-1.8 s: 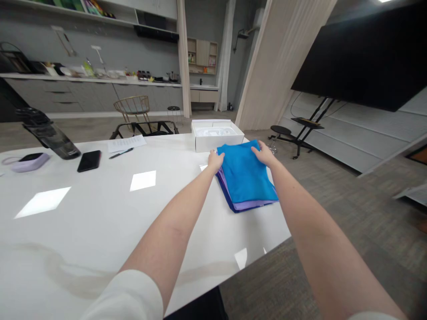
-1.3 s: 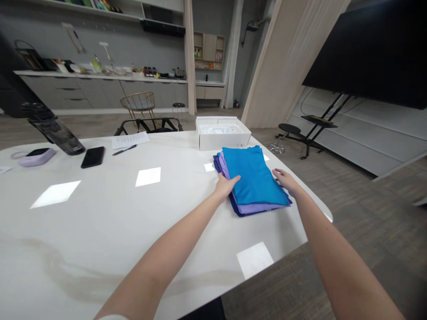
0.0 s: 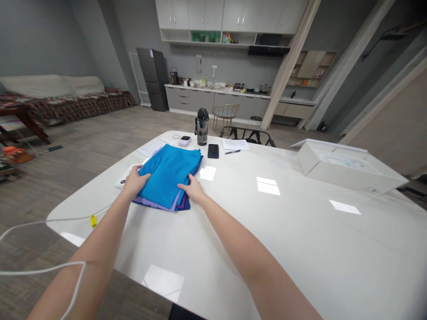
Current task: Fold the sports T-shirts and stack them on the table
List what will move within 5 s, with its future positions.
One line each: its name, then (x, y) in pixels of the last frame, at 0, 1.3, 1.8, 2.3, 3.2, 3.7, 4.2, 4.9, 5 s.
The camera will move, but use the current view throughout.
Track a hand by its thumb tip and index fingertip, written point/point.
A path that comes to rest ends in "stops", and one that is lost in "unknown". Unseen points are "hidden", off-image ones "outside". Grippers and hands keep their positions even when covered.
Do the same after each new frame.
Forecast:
blue sports T-shirt with white logos: (168, 174) (154, 168) (175, 166) (273, 204) (277, 228) (276, 237) (276, 239) (251, 231) (249, 232)
stack of purple and blue T-shirts: (168, 182) (156, 174) stops
left hand: (150, 175)/(143, 166) (172, 155)/(172, 156) (200, 140)/(201, 140) (347, 280)/(344, 286) (287, 205)/(276, 189) (279, 203)/(275, 208) (282, 187)/(277, 188) (237, 175)/(234, 168) (246, 188)/(242, 180)

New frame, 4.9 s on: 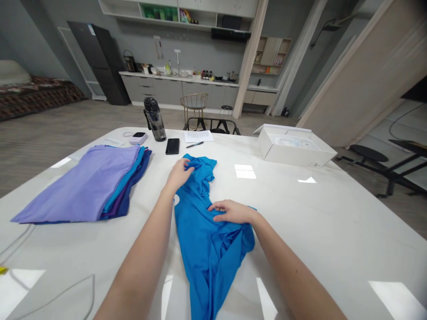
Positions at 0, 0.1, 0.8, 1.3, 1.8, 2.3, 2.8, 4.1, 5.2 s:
blue sports T-shirt with white logos: (206, 227) (204, 229) (197, 218) (196, 219) (205, 213) (215, 210) (216, 208) (218, 201) (221, 196)
left hand: (193, 170)/(189, 162) (204, 182)/(200, 174) (155, 162)/(160, 159) (178, 174)/(181, 167) (186, 175)/(181, 168) (202, 184)/(202, 175) (201, 163)/(196, 158) (211, 181)/(207, 171) (219, 198)/(222, 191)
right hand: (213, 221)/(207, 212) (210, 230)/(202, 220) (206, 184)/(209, 177) (190, 181)/(193, 181) (261, 175)/(260, 178) (248, 178)/(245, 174) (233, 170)/(236, 165) (234, 163)/(239, 158) (225, 211)/(226, 198)

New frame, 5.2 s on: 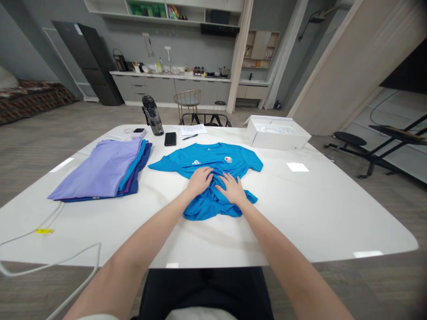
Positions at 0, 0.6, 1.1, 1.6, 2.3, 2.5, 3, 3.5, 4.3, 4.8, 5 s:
blue sports T-shirt with white logos: (213, 174) (216, 179) (215, 186) (216, 188) (214, 195) (216, 199) (220, 198) (218, 200) (218, 204) stops
left hand: (212, 174)/(215, 170) (208, 205)/(210, 205) (200, 226)/(207, 218) (198, 216)/(201, 217) (148, 228)/(151, 219) (155, 244)/(174, 226) (171, 229)/(173, 228) (162, 242)/(164, 241) (191, 219)/(186, 205) (181, 167)/(175, 161) (172, 168)/(167, 169)
right hand: (217, 185)/(219, 176) (227, 210)/(231, 204) (229, 225)/(222, 219) (218, 233)/(221, 216) (283, 223)/(272, 219) (269, 239)/(262, 229) (286, 235)/(278, 228) (286, 245)/(274, 239) (251, 216)/(254, 216) (245, 165)/(246, 161) (250, 166)/(254, 163)

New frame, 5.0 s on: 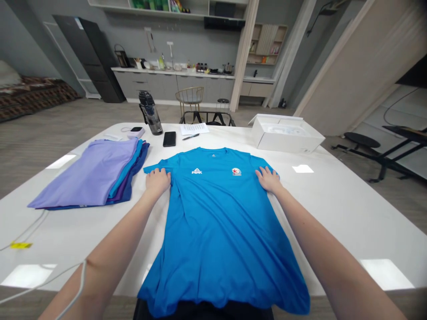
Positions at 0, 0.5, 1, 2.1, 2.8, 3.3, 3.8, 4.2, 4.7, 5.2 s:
blue sports T-shirt with white logos: (218, 213) (217, 212) (217, 208) (217, 195) (219, 195) (217, 195) (213, 198) (209, 203) (214, 202) (218, 202)
left hand: (170, 173)/(164, 173) (164, 180)/(158, 185) (175, 158)/(172, 159) (198, 148)/(200, 147) unknown
right hand: (256, 171)/(260, 167) (242, 167)/(246, 162) (249, 157)/(251, 157) (245, 145)/(246, 143) (235, 146)/(236, 143) (215, 158)/(219, 152) (215, 157)/(219, 151) (214, 164)/(219, 157) (218, 191)/(221, 180) (249, 245)/(244, 232)

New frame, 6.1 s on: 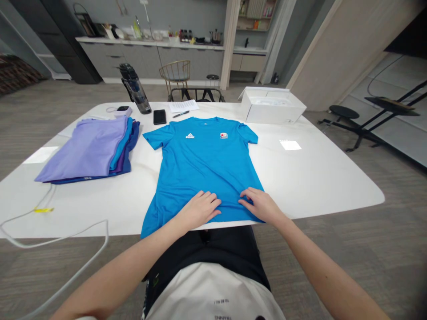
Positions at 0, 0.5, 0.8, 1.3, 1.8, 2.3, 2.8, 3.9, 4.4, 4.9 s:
blue sports T-shirt with white logos: (206, 167) (206, 169) (206, 172) (208, 171) (211, 169) (210, 162) (210, 159) stops
left hand: (221, 212)/(219, 205) (222, 218)/(219, 216) (226, 223)/(222, 224) (232, 149)/(230, 143) (229, 134)/(230, 130) (224, 123)/(223, 120) (226, 122)/(225, 119) (231, 117)/(232, 119) (221, 119)/(222, 116) (227, 118)/(229, 119)
right hand: (240, 199)/(241, 199) (262, 214)/(262, 214) (257, 209)/(260, 215) (249, 142)/(252, 139) (247, 133)/(249, 133) (242, 123)/(248, 125) (250, 128)/(255, 130) (264, 128)/(265, 130) stops

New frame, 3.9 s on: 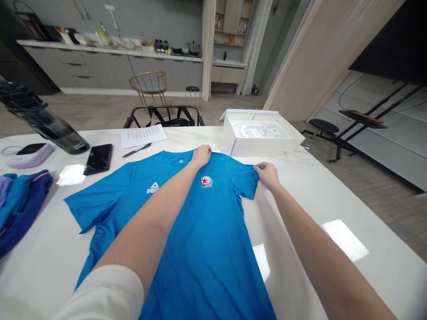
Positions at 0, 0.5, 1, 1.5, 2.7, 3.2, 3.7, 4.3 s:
blue sports T-shirt with white logos: (183, 227) (187, 231) (184, 226) (169, 245) (163, 236) (161, 236) (167, 248) (163, 266)
left hand: (209, 151)/(211, 153) (195, 157)/(198, 152) (205, 152)/(207, 153) (178, 147)/(185, 154) (149, 171)/(151, 165) (153, 180)/(157, 171) (165, 193)/(163, 178) (164, 193)/(163, 179)
right hand: (255, 166)/(256, 167) (251, 164)/(253, 165) (252, 168)/(254, 172) (166, 146)/(167, 151) (195, 151)/(195, 151) (188, 153)/(189, 148) (175, 183)/(180, 171) (196, 247)/(195, 226)

